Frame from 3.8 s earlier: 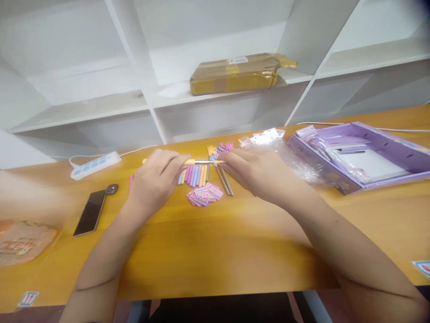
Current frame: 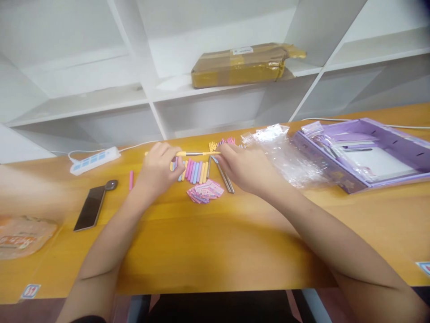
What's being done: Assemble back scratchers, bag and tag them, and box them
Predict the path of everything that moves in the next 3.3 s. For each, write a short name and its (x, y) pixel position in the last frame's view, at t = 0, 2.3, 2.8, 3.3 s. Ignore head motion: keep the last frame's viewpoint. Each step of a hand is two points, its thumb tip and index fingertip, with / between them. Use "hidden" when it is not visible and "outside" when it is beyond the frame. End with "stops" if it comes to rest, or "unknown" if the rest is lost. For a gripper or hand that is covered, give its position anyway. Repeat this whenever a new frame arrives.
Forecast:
yellow telescopic back scratcher: (188, 153) (253, 86) (250, 87) (213, 120)
left hand: (176, 157)/(182, 159) (81, 134)/(94, 121) (76, 139)/(96, 121) (121, 147)/(140, 136)

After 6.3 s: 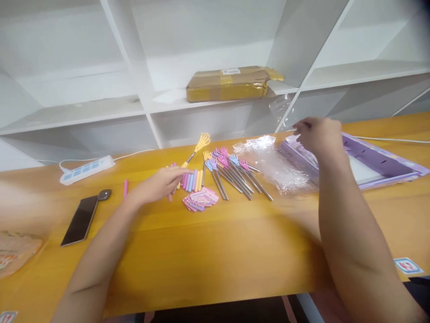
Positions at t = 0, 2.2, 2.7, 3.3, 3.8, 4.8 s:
yellow telescopic back scratcher: (187, 162) (235, 177) (227, 180) (221, 173) (218, 169) (194, 170)
clear plastic bag: (285, 115) (123, 137) (124, 136) (121, 140) (119, 145) (119, 145)
left hand: (183, 177)/(194, 174) (161, 152)/(162, 163) (165, 153)/(163, 162) (166, 152)/(166, 159) (180, 160)/(178, 161) (187, 169)/(186, 169)
right hand: (299, 128)/(292, 129) (251, 196)/(253, 193) (247, 192)/(242, 187) (238, 180)/(238, 181) (231, 173)/(237, 177) (214, 181)/(232, 191)

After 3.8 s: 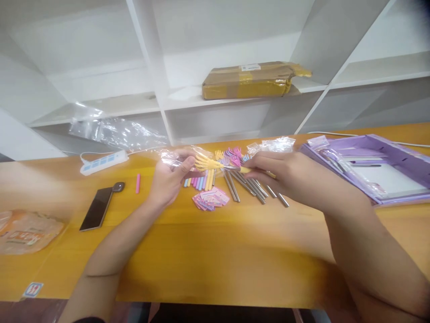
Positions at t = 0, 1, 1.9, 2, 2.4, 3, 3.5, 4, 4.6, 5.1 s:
yellow telescopic back scratcher: (234, 169) (208, 168) (198, 164) (199, 164) (196, 164) (189, 161) (202, 162) (200, 169) (202, 162) (200, 157)
clear plastic bag: (138, 138) (137, 139) (158, 145) (159, 146) (175, 153) (179, 156) (198, 164) (198, 170) (198, 157) (190, 146)
left hand: (196, 156)/(193, 157) (202, 166)/(200, 167) (208, 168)/(209, 165) (209, 169)/(210, 166) (214, 174)/(215, 171) (224, 191)/(222, 195) (218, 182)/(216, 191) (217, 177)/(213, 173) (209, 166)/(220, 173) (226, 195)/(225, 170)
right hand: (248, 173)/(253, 178) (229, 180)/(247, 192) (241, 185)/(248, 191) (242, 187)/(250, 191) (244, 188)/(250, 190) (230, 208)/(234, 193) (219, 205)/(221, 207) (233, 198)/(226, 203) (223, 192)/(224, 192) (221, 190)/(227, 181)

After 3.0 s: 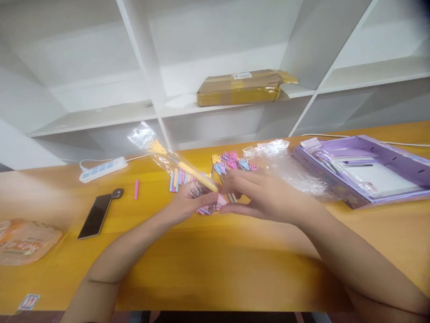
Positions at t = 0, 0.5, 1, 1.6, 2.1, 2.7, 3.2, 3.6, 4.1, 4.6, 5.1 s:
yellow telescopic back scratcher: (185, 167) (197, 167) (195, 174) (198, 167) (196, 162) (207, 186) (212, 220) (214, 222) (217, 239) (217, 282) (217, 282)
clear plastic bag: (175, 162) (194, 169) (193, 175) (193, 162) (186, 152) (204, 181) (211, 214) (212, 217) (216, 236) (217, 272) (217, 274)
left hand: (219, 195)/(217, 199) (213, 186)/(212, 195) (212, 181)/(209, 178) (204, 171)/(216, 177) (221, 198)/(221, 174) (219, 215)/(221, 198) (220, 247)/(226, 231) (219, 249)/(228, 234) (207, 224)/(212, 214) (211, 224)/(212, 219) (212, 227)/(216, 219)
right hand: (224, 210)/(228, 196) (214, 208)/(216, 211) (226, 201)/(221, 206) (218, 196)/(219, 196) (217, 194)/(222, 185) (211, 219)/(215, 221) (220, 252)/(216, 256) (225, 252)/(223, 256) (216, 257)/(225, 261) (226, 212)/(229, 215) (221, 205)/(223, 197)

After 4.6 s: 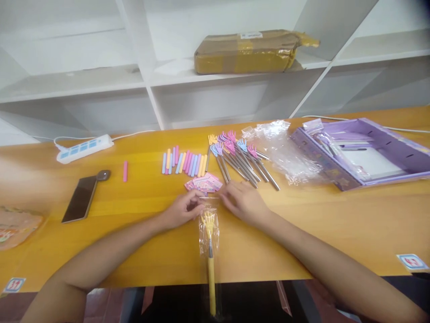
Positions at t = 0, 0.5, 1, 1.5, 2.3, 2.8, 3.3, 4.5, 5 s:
pink paper tag: hidden hidden (215, 181) (218, 192) (212, 192) (215, 188) (212, 198) (211, 201) (209, 202)
left hand: (205, 207)/(205, 202) (206, 210)/(210, 202) (204, 203)/(207, 201) (199, 195)/(194, 191) (201, 200)/(209, 196) (200, 205)/(210, 193) (202, 213)/(212, 192) (201, 213)/(211, 191) (205, 212)/(211, 197)
right hand: (221, 195)/(224, 198) (215, 187)/(218, 180) (217, 185)/(220, 178) (222, 198)/(219, 190) (222, 191)/(215, 192) (222, 191)/(217, 183) (220, 197)/(216, 195) (221, 197)/(221, 177) (220, 210)/(212, 207)

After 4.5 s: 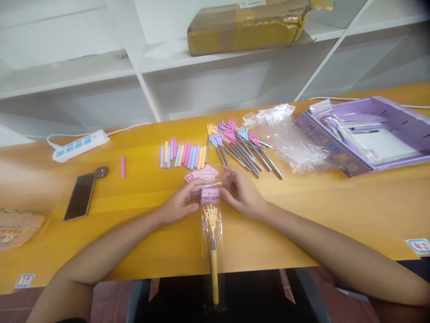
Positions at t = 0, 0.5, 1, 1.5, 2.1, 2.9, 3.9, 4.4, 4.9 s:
yellow telescopic back scratcher: (214, 252) (213, 254) (213, 256) (207, 258) (247, 196) (344, 137) (349, 139) stops
clear plastic bag: (213, 247) (212, 250) (212, 251) (206, 250) (249, 192) (339, 132) (344, 135) stops
pink paper tag: (210, 195) (208, 196) (210, 199) (200, 198) (269, 151) (319, 108) stops
left hand: (201, 207)/(211, 184) (205, 206)/(211, 190) (208, 203)/(201, 207) (204, 205)/(204, 201) (196, 190)/(201, 201) (202, 200)/(203, 207) (186, 189)/(189, 197) (161, 162)/(166, 159) (159, 159)/(163, 163)
right hand: (221, 190)/(221, 168) (220, 203)/(211, 200) (211, 203)/(222, 199) (209, 234)/(210, 235) (248, 197)/(245, 202) (349, 138)/(340, 140) (263, 156)/(268, 159) (260, 156)/(264, 156) (258, 153)/(260, 153)

